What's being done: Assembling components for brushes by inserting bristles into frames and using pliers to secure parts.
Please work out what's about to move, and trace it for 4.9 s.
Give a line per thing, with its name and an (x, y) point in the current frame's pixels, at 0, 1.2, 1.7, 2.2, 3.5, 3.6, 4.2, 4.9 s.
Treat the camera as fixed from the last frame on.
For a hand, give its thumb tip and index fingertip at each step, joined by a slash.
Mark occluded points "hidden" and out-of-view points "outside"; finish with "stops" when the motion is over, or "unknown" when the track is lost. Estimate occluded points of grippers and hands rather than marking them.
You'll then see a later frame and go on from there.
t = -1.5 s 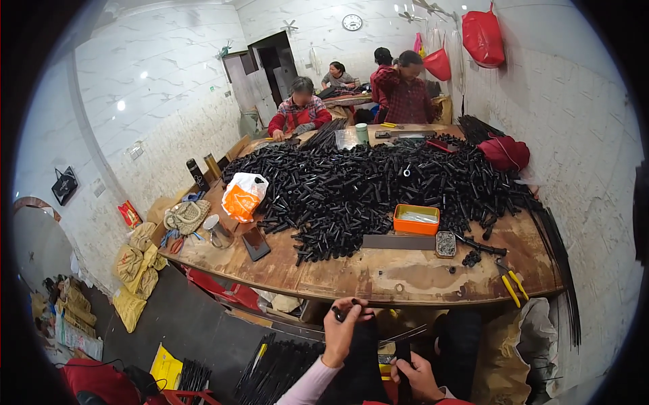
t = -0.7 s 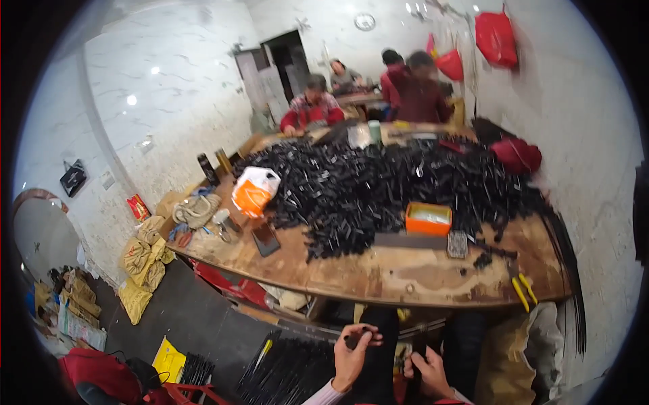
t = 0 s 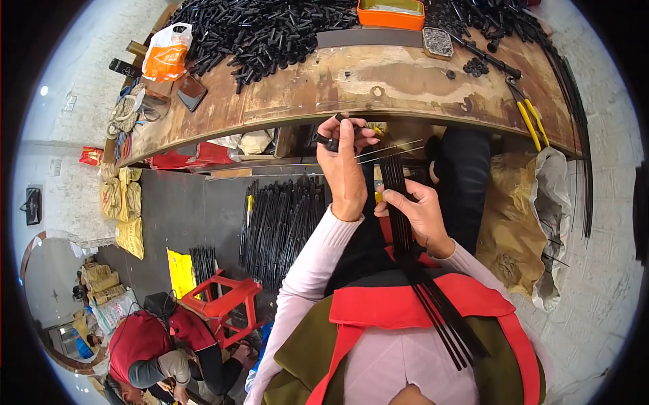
bundle of thin black rods threaded with wire: (408, 255) (407, 210) (411, 200) (414, 198) (404, 210) (406, 209) (407, 218) (403, 246)
black plastic tubular hub: (329, 142) (343, 153) (344, 149) (350, 151) (370, 153) (374, 155) (370, 159) (338, 153)
left hand: (341, 123)/(344, 120) (354, 140)/(354, 133) (356, 138)/(351, 132) (366, 140)/(362, 135) (385, 147)/(388, 142) (390, 147)/(393, 143) (392, 155)/(393, 150) (359, 140)/(364, 137)
right hand: (387, 191)/(380, 191) (402, 173)/(395, 169) (403, 163)/(396, 161) (409, 164)/(401, 160) (398, 177)/(391, 176) (398, 176)/(391, 175) (400, 184)/(392, 180) (391, 188)/(388, 187)

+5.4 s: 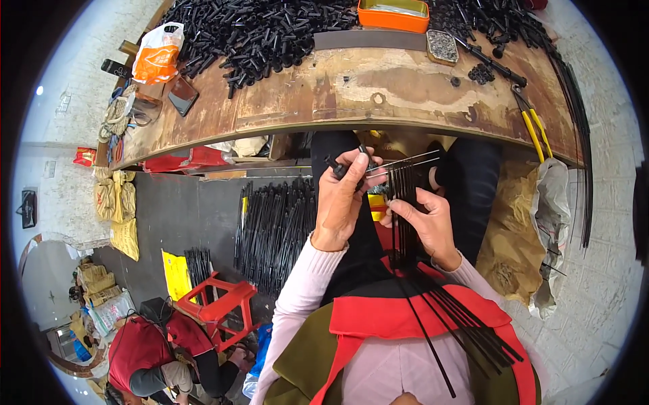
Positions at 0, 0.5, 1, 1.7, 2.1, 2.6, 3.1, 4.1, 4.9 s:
black plastic tubular hub: (337, 167) (338, 165) (336, 168) (334, 168) (335, 169) (334, 171) (338, 172) (332, 188) (330, 185)
left hand: (361, 157)/(368, 152) (367, 158)/(371, 151) (364, 162)/(368, 152) (365, 162)/(366, 146) (363, 160)/(370, 152) (364, 163)/(361, 142) (368, 167)/(372, 155) (374, 184)/(367, 162) (364, 180)/(366, 162)
right hand: (394, 203)/(389, 202) (391, 203)/(386, 199) (390, 204)/(387, 203) (391, 204)/(386, 202) (390, 204)/(386, 201) (389, 206)/(384, 202) (389, 205)/(383, 200) (389, 202)/(387, 190) (382, 202)/(376, 188)

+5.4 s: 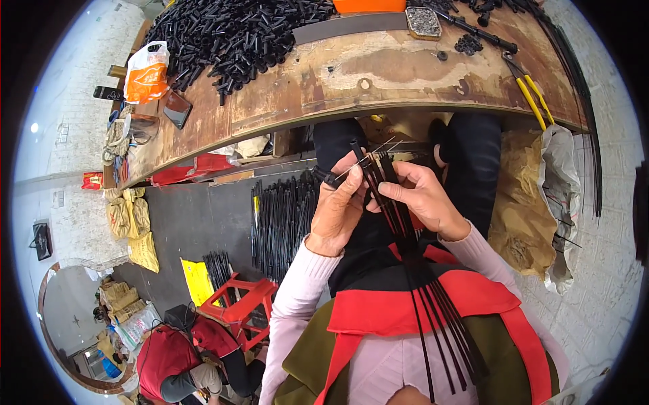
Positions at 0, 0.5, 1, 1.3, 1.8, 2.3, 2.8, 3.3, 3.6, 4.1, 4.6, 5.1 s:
bundle of thin black rods threaded with wire: (409, 251) (410, 256) (410, 259) (409, 252) (407, 254) (405, 254) (406, 255) (406, 253) (406, 253) (406, 258) (393, 246) (409, 211)
black plastic tubular hub: (328, 177) (338, 178) (341, 120) (340, 147) (345, 131) (343, 131) (348, 133) (348, 136) (347, 136) (343, 141) (340, 152) (392, 125)
left hand: (356, 168)/(362, 149) (356, 167)/(376, 157) (369, 119)/(392, 116) (333, 117)/(376, 113) (352, 133)/(354, 120) (353, 138)/(342, 126) (352, 140)/(350, 123) (351, 158)/(339, 135) (354, 171)/(344, 166) (351, 170)/(331, 154) (346, 172)/(335, 139) (391, 158)/(388, 136)
right hand: (381, 188)/(370, 180) (384, 183)/(370, 175) (380, 192)/(366, 177) (378, 191)/(364, 176) (377, 187)/(364, 168) (377, 187)/(363, 165) (378, 184)/(364, 167) (378, 184)/(364, 170) (378, 182)/(363, 170) (377, 190)/(363, 176) (372, 188)/(351, 175) (406, 170)/(393, 154)

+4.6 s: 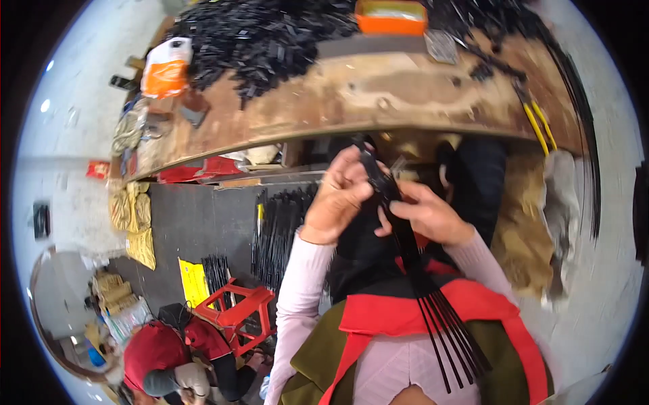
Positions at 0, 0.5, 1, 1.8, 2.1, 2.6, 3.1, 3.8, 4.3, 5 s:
bundle of thin black rods threaded with wire: (411, 261) (426, 231) (430, 271) (389, 186) (376, 182) (374, 183) (388, 173) (375, 191) (383, 184) (379, 187)
black plastic tubular hub: (373, 170) (423, 152) (418, 189) (374, 130) (366, 124) (358, 131) (389, 107) (377, 129) (380, 125) (376, 129)
left hand: (377, 189)/(370, 157) (418, 182)/(417, 161) (407, 197)/(404, 180) (383, 167)/(382, 141) (376, 155)/(375, 134) (368, 158)/(369, 134) (369, 139)/(379, 135) (392, 170)/(387, 155) (407, 161)/(399, 151) (401, 164)/(401, 153)
right hand: (397, 207)/(379, 192) (429, 194)/(417, 178) (419, 204)/(405, 187) (397, 183)/(394, 170) (392, 171)/(386, 162) (393, 177)/(385, 167) (403, 165)/(397, 154) (391, 178)/(396, 165) (402, 175)/(405, 165) (399, 176)/(401, 171)

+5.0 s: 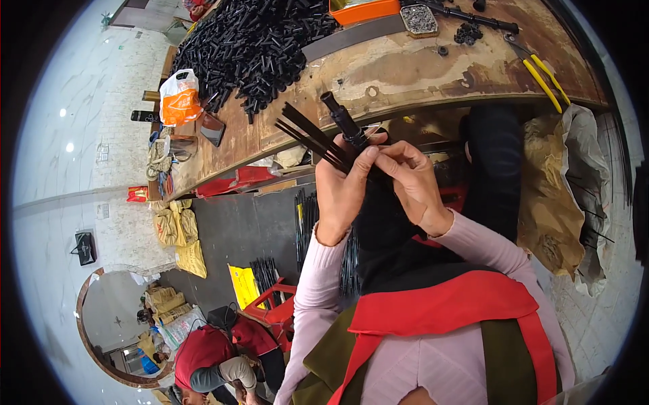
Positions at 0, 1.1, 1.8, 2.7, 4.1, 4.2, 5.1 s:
bundle of thin black rods threaded with wire: (360, 174) (354, 185) (369, 193) (374, 189) (377, 178) (378, 179) (370, 191)
black plastic tubular hub: (343, 118) (352, 156) (358, 157) (367, 151) (370, 143) (370, 144) (370, 159)
yellow-handled pliers: (537, 71) (532, 65) (438, 185) (428, 180) (442, 157) (443, 162) (440, 210)
left hand: (373, 147)/(374, 135) (387, 192)/(388, 178) (396, 191)/(406, 162) (398, 182)/(404, 148) (404, 180)/(409, 144) (402, 182)/(410, 145) (399, 194)/(400, 184)
right hand: (382, 159)/(382, 154) (534, 82)/(548, 65) (467, 187)/(439, 156) (454, 178)/(429, 145) (467, 181)/(464, 137) (470, 181)/(466, 140) (448, 192)/(466, 232)

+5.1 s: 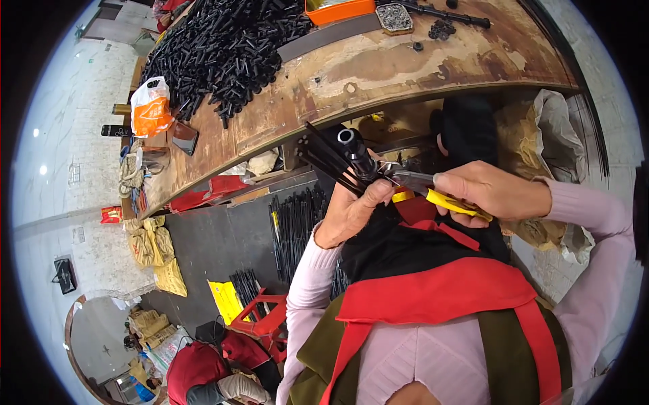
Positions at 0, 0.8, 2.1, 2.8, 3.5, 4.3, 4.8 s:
bundle of thin black rods threaded with wire: (357, 184) (353, 178) (359, 185) (361, 181) (363, 182) (359, 173) (358, 159)
black plastic tubular hub: (355, 152) (343, 142) (356, 150) (360, 147) (360, 144) (350, 131) (350, 116)
yellow-handled pliers: (434, 192) (423, 150) (417, 145) (436, 163) (435, 165) (420, 142) (420, 134)
left hand: (388, 184)/(386, 175) (376, 164)/(373, 160) (388, 177)/(379, 173) (389, 176)/(383, 174) (387, 169)/(386, 174) (384, 159)/(382, 169) (375, 146)/(377, 142)
right hand: (437, 176)/(456, 214) (450, 155)/(417, 124) (444, 140)/(403, 119) (451, 176)/(427, 149) (442, 179)/(422, 159) (443, 167)/(433, 126) (450, 155)/(432, 120)

